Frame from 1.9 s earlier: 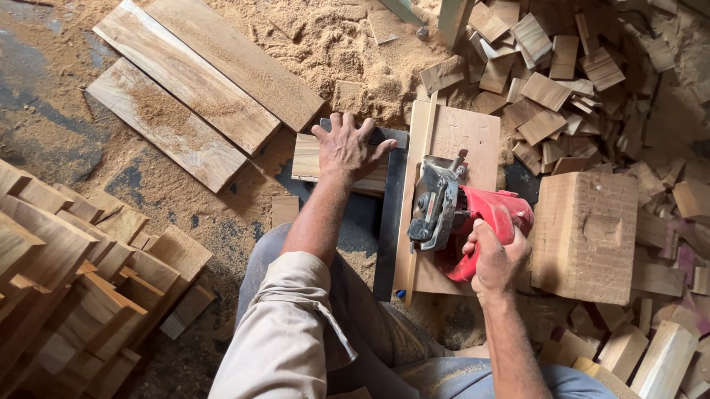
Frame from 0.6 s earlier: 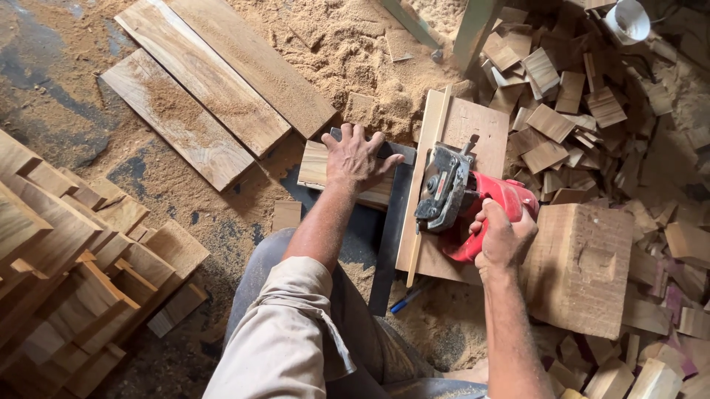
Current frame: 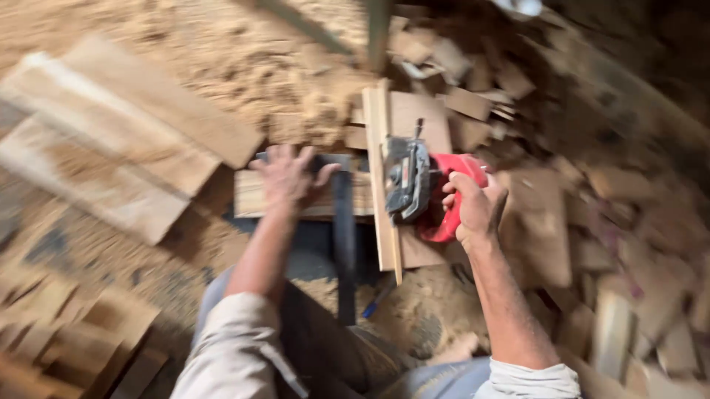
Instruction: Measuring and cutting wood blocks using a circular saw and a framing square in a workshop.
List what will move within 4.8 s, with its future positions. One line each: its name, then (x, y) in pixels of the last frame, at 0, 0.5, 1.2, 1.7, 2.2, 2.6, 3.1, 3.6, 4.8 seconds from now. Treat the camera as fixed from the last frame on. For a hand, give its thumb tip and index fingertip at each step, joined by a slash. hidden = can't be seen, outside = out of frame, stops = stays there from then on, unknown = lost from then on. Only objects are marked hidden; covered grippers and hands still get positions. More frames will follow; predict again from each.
red circular saw with wooden base: (427, 188) (576, 242) stops
black metal framing square: (343, 222) (350, 224) (351, 227) (349, 219) (405, 195) (463, 191) (402, 193) (413, 178) (403, 174)
short striped wooden plank: (292, 194) (313, 194) (311, 197) (303, 190) (319, 179) (318, 176) (321, 176) (275, 124) hidden
small wooden offcut: (362, 194) (362, 194) (385, 197) (412, 205) (443, 219) (443, 219) (443, 219) hidden hidden
left hand: (338, 168)/(311, 152) (345, 170)/(319, 151) (345, 171)/(319, 153) (341, 164)/(315, 147) (329, 190)/(329, 150) (337, 202)/(321, 164) (324, 204)/(335, 149) (278, 160)/(236, 110) unknown
right hand: (461, 176)/(461, 171) (592, 237)/(598, 224) (389, 227)/(386, 175) (386, 214)/(402, 202) (386, 252)/(390, 246) (423, 240)/(429, 239) (387, 247)/(389, 248) (387, 222)/(389, 224) (379, 199)/(382, 201)

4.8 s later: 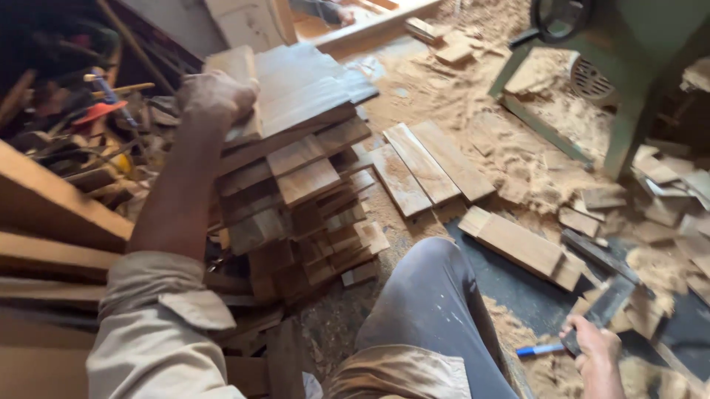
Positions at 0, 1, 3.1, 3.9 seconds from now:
black metal framing square: (608, 301) (585, 279) (578, 292) (566, 288)
sawdust-covered pale plank: (399, 181) (399, 181) (399, 181) (388, 159)
white-streaked wooden plank: (422, 163) (422, 163) (422, 163) (414, 140)
left hand: (241, 73)/(208, 68) (506, 385)/(474, 354) (621, 232)/(626, 224) (435, 170)/(406, 161)
right hand: (569, 313)/(572, 318) (542, 304)/(543, 313) (523, 323)/(529, 332) (516, 334)/(522, 346)

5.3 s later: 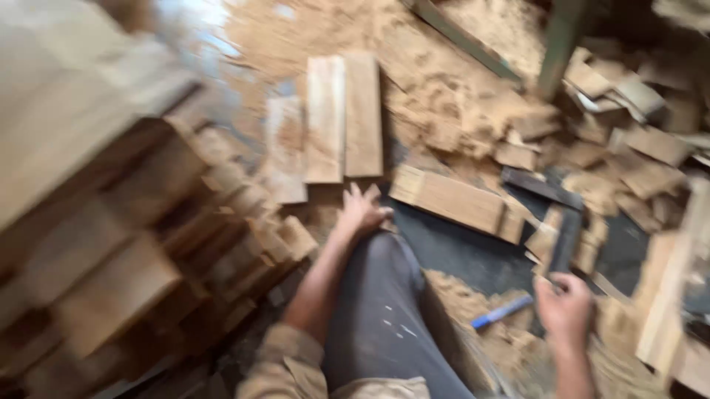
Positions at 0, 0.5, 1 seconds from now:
red circular saw with wooden base: (688, 294) (688, 294) outside
black metal framing square: (567, 235) (549, 258) (549, 258)
left hand: (390, 208)/(378, 189) (389, 291)/(357, 247) (439, 325)/(445, 293)
right hand: (543, 279)/(557, 279) (611, 285)/(608, 284) (647, 333)/(655, 318)

